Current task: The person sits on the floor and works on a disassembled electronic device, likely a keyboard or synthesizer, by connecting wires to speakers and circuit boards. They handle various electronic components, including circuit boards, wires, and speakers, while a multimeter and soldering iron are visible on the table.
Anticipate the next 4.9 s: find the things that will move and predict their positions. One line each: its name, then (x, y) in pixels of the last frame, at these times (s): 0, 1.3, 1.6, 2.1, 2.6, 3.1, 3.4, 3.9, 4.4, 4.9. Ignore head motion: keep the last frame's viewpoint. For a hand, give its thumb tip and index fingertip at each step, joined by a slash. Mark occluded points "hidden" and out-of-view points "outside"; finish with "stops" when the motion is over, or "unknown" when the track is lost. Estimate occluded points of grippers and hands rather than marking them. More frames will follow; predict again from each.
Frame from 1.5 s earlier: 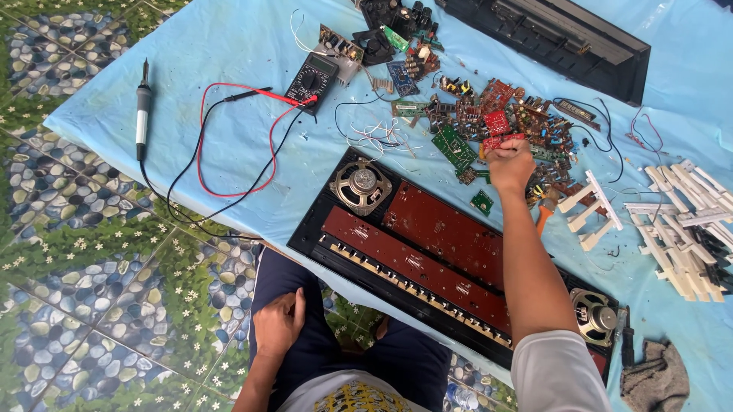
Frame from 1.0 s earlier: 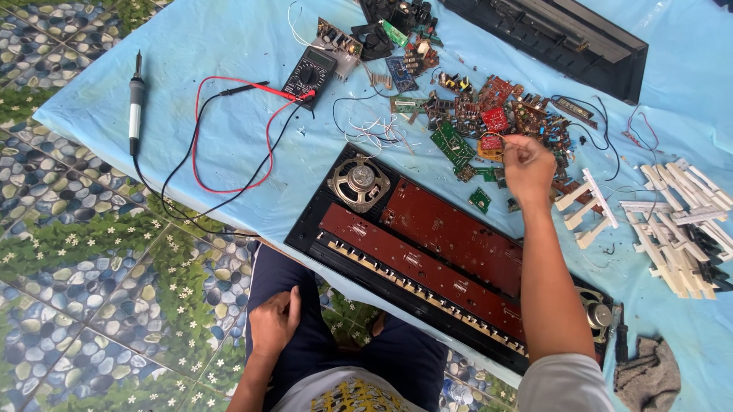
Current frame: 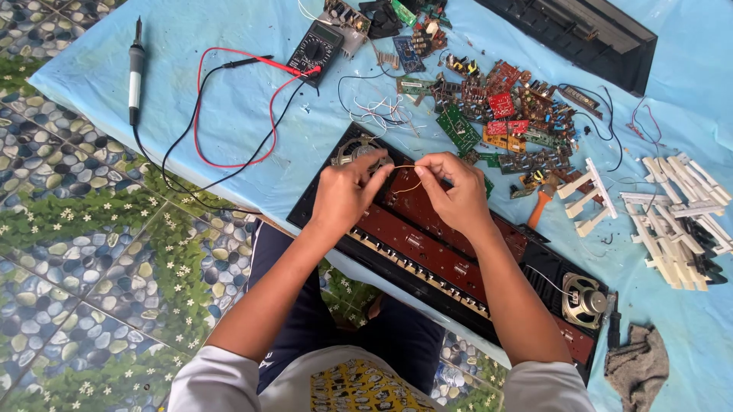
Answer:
thin yellow wire: (407, 171) (391, 171) (391, 171) (388, 182) (388, 184) (389, 181) stops
left hand: (387, 170)/(385, 155) (358, 183)/(371, 172) (358, 184)/(368, 181) (360, 186)/(351, 199) (362, 185)/(357, 195) (368, 184)/(363, 194) (365, 191)/(352, 204) (364, 191)/(355, 202) (363, 188)/(371, 182) (364, 194)/(355, 202)
right hand: (421, 168)/(418, 166) (401, 173)/(404, 176) (401, 174)/(403, 177) (400, 189)/(397, 188) (399, 186)/(398, 186) (398, 183)/(398, 184) (398, 181)/(399, 184) (395, 183)/(398, 186) (395, 181)/(397, 185) (392, 184)/(390, 179)

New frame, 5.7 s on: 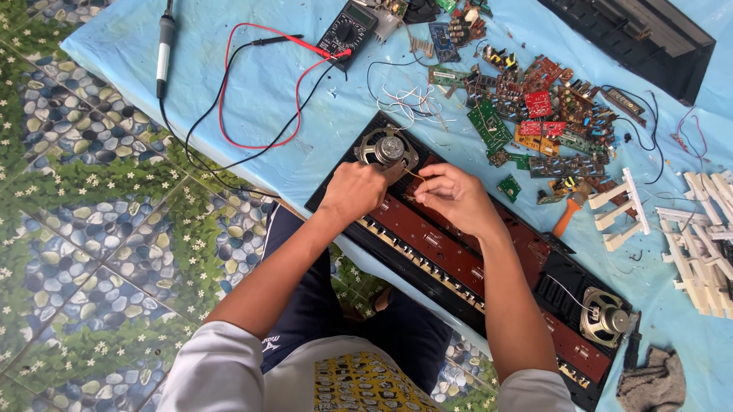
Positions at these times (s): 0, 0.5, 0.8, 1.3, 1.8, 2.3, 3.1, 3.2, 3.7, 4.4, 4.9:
thin yellow wire: (416, 176) (415, 175) (416, 182) (412, 173) (411, 172) (411, 171) (415, 166) (420, 163) (522, 138) hidden hidden
left hand: (375, 183)/(371, 191) (378, 182)/(376, 190) (378, 182)/(376, 189) (379, 181)/(376, 189) (381, 183)/(378, 190) (383, 176)/(392, 172) (386, 181)/(383, 184) (387, 182)/(384, 183) (382, 181)/(396, 170) stops
right hand: (424, 200)/(421, 174) (423, 191)/(425, 167) (424, 208)/(420, 178) (416, 192)/(419, 176) (415, 191)/(417, 175) (415, 197)/(415, 177) (418, 190)/(417, 175) (425, 182)/(430, 164) (523, 151)/(529, 141) (490, 141)/(498, 127) (444, 141)/(443, 134)

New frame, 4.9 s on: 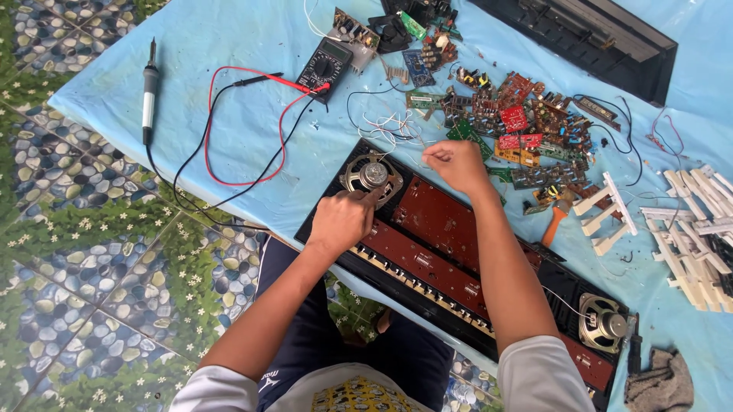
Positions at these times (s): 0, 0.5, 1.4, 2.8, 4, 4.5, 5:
tangle of white wires: (389, 128) (389, 128) (390, 121) (404, 114) (401, 121) (404, 116) (398, 116)
right hand: (428, 161)/(426, 154) (412, 150)/(409, 147) (409, 133)/(410, 123) (441, 90)/(438, 81) (421, 143)/(417, 137) (425, 124)/(426, 122) (418, 147)/(417, 140)

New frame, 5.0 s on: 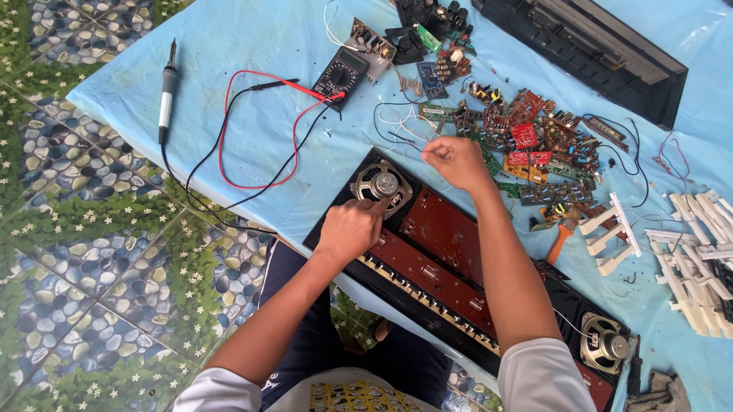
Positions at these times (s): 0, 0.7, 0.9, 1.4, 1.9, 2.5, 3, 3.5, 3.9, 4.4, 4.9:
short white wire: hidden hidden hidden hidden (417, 182) (407, 203) (403, 201) (403, 198) (397, 200) stops
left hand: (376, 213)/(385, 204) (373, 211)/(382, 203) (374, 210)/(382, 200) (375, 211)/(380, 203) (375, 210)/(377, 205) (369, 209)/(380, 186) stops
right hand: (429, 158)/(427, 152) (402, 138)/(400, 135) (401, 140)/(400, 137) (427, 125)/(424, 117) (428, 190)/(419, 186) (413, 207)/(412, 207) (410, 206)/(408, 203) (406, 203)/(407, 204) stops

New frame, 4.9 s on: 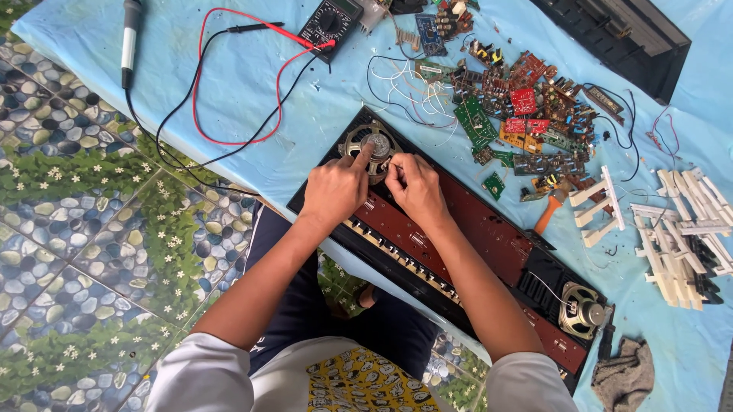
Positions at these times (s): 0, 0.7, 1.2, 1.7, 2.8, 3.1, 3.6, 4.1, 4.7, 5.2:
short white wire: (388, 162) (384, 165) (385, 167) (385, 166) (391, 164) (388, 167) (384, 163) (379, 166) (373, 165) (376, 161)
left hand: (359, 169)/(372, 141) (359, 172)/(371, 144) (359, 171)/(370, 141) (359, 172)/(370, 142) (358, 171)/(369, 141) (372, 176)/(385, 168) (377, 181)/(379, 167) (373, 172)/(376, 167) (351, 171)/(367, 155) (363, 173)/(372, 146)
right hand: (392, 165)/(394, 165) (389, 165)/(390, 163) (392, 169)/(390, 167) (389, 167)/(391, 166) (397, 163)/(396, 171) (388, 174)/(387, 176) (390, 171)/(384, 164) (384, 175)/(384, 167) (386, 170)/(384, 162) (381, 171)/(379, 163)

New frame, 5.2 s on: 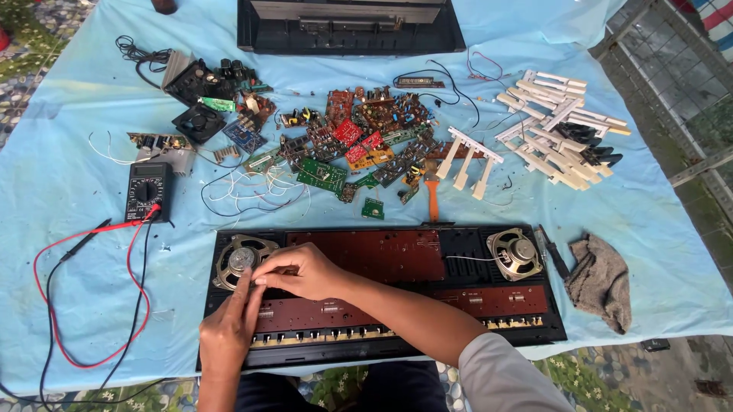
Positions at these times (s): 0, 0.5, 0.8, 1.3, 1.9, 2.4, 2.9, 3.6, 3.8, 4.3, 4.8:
left hand: (255, 292)/(243, 269) (243, 299)/(241, 277) (242, 298)/(241, 280) (236, 301)/(237, 279) (249, 290)/(247, 285) (251, 292)/(231, 261) (244, 294)/(232, 264) stops
right hand: (264, 282)/(257, 278) (264, 281)/(260, 277) (266, 282)/(262, 277) (263, 285)/(257, 278) (267, 267)/(265, 263) (276, 268)/(273, 264) (275, 267)/(274, 264) (281, 271)/(283, 269) stops

